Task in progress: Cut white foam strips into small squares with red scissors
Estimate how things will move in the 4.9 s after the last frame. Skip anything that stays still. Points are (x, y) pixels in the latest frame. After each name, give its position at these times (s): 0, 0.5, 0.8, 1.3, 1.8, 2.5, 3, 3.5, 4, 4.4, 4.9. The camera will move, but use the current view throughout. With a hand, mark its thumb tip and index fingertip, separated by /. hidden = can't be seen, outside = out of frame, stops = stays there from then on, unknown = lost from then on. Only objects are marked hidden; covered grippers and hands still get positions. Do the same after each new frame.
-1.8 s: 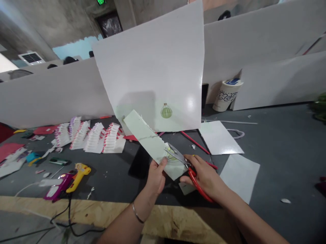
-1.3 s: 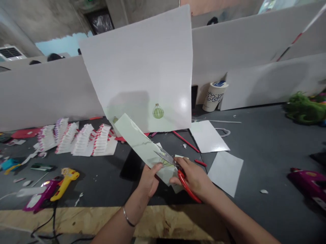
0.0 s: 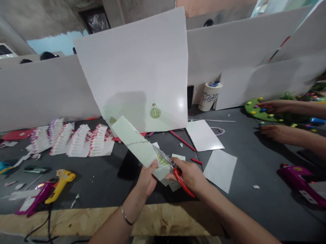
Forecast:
long pale green and white foam strip: (142, 149) (144, 148) (143, 148) (148, 151) (148, 151) (148, 152) (147, 152) (152, 153) stops
left hand: (155, 158)/(156, 152) (153, 156)/(151, 151) (151, 155)/(149, 151) (155, 157)/(154, 153) (155, 157)/(154, 151) (156, 158)/(155, 151) (156, 159)/(156, 151) (160, 160)/(160, 153) stops

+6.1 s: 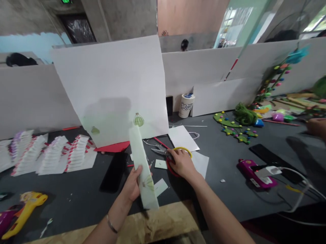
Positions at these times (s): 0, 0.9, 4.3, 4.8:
long pale green and white foam strip: (143, 167) (176, 134) (190, 160) (187, 159)
scissors with red and yellow handles: (171, 157) (160, 154) stops
large white foam board with balloon prints: (117, 93) (108, 89) (129, 68) (129, 68)
stack of white pieces with red marks: (80, 153) (80, 153) (79, 151) (65, 152)
left hand: (143, 166)/(143, 166) (119, 147)/(120, 148) (86, 155)/(74, 153) (75, 155)/(54, 156)
right hand: (171, 160)/(168, 151) (176, 144)/(175, 146) (192, 162)/(194, 160) unknown

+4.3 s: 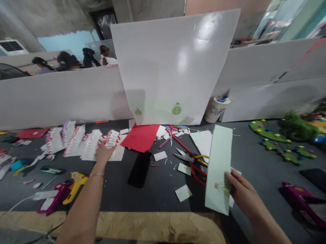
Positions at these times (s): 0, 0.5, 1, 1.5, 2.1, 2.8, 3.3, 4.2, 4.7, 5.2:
long pale green and white foam strip: (220, 169) (216, 168) (213, 167) (209, 166) (207, 165) (207, 163) (208, 163) (171, 142) (183, 146) (197, 164)
stack of white pieces with red marks: (113, 144) (104, 144) (132, 139) (150, 137) stops
stack of white pieces with pink marks: (92, 145) (92, 145) (92, 145) (92, 145) (98, 143) (106, 139) (117, 136) (134, 134) stops
black smartphone: (140, 169) (140, 169) (140, 169) (140, 169) (140, 169) (140, 169) (140, 169) (140, 169) (142, 166) (149, 183)
left hand: (116, 146)/(106, 143) (108, 146)/(93, 144) (131, 141)/(120, 136) (145, 140)/(136, 134) (104, 152)/(96, 152) (113, 143)/(94, 145) unknown

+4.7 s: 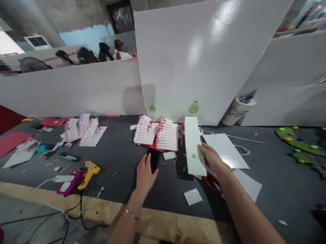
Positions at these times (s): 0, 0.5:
long pale green and white foam strip: (195, 146) (209, 167)
black smartphone: (152, 163) (158, 181)
left hand: (154, 169)/(150, 154) (155, 190)/(154, 172)
right hand: (196, 147)/(198, 146) (211, 167)/(210, 164)

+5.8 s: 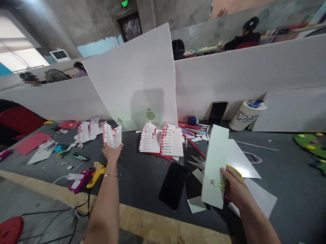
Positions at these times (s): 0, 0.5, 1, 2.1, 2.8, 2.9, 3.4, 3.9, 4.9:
long pale green and white foam strip: (216, 165) (192, 151) hidden (204, 155) (192, 155) (195, 154) (195, 127) (163, 141) (181, 162)
stack of white pieces with red marks: (112, 136) (130, 137) (126, 138) stops
black smartphone: (173, 186) (173, 186) (173, 186) (178, 182) hidden hidden hidden (164, 187) (164, 187)
left hand: (122, 145)/(105, 144) (137, 147)/(124, 141) (133, 147)/(120, 141) (184, 178)/(175, 162) (185, 169)/(182, 160) (189, 167)/(189, 161) (173, 162)/(174, 149) (152, 176)/(151, 162) (154, 182)/(161, 172)
right hand: (218, 169)/(220, 166) (195, 152)/(195, 150) unknown

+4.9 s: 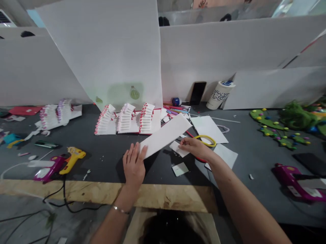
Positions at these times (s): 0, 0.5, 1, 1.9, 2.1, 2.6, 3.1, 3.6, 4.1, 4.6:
long pale green and white foam strip: (166, 136) (162, 138) (163, 140) (192, 149) (197, 145) (186, 138) (183, 128) (179, 130) (163, 119) (168, 119)
black smartphone: (150, 161) (150, 161) (150, 161) (145, 157) (139, 154) (124, 148) stops
small rectangular foam piece: (179, 148) (179, 163) (191, 167) (194, 164) (198, 161) (189, 150) (171, 150) (167, 150) (166, 157) (195, 156)
left hand: (139, 158)/(146, 147) (142, 157)/(149, 146) (138, 158)/(148, 146) (144, 165)/(136, 149) (138, 162)/(130, 146) (160, 152)/(160, 149) (169, 154)/(164, 147) (166, 154)/(162, 146) (152, 144)/(149, 143) (157, 145)/(156, 142)
right hand: (179, 147)/(181, 149) (182, 168)/(176, 159) (191, 170)/(184, 164) (190, 154)/(197, 165) (193, 151)/(200, 162) (186, 143)/(191, 152) (174, 150)/(174, 146) (169, 151)/(171, 151) (173, 161)/(171, 160) (202, 160)/(197, 158)

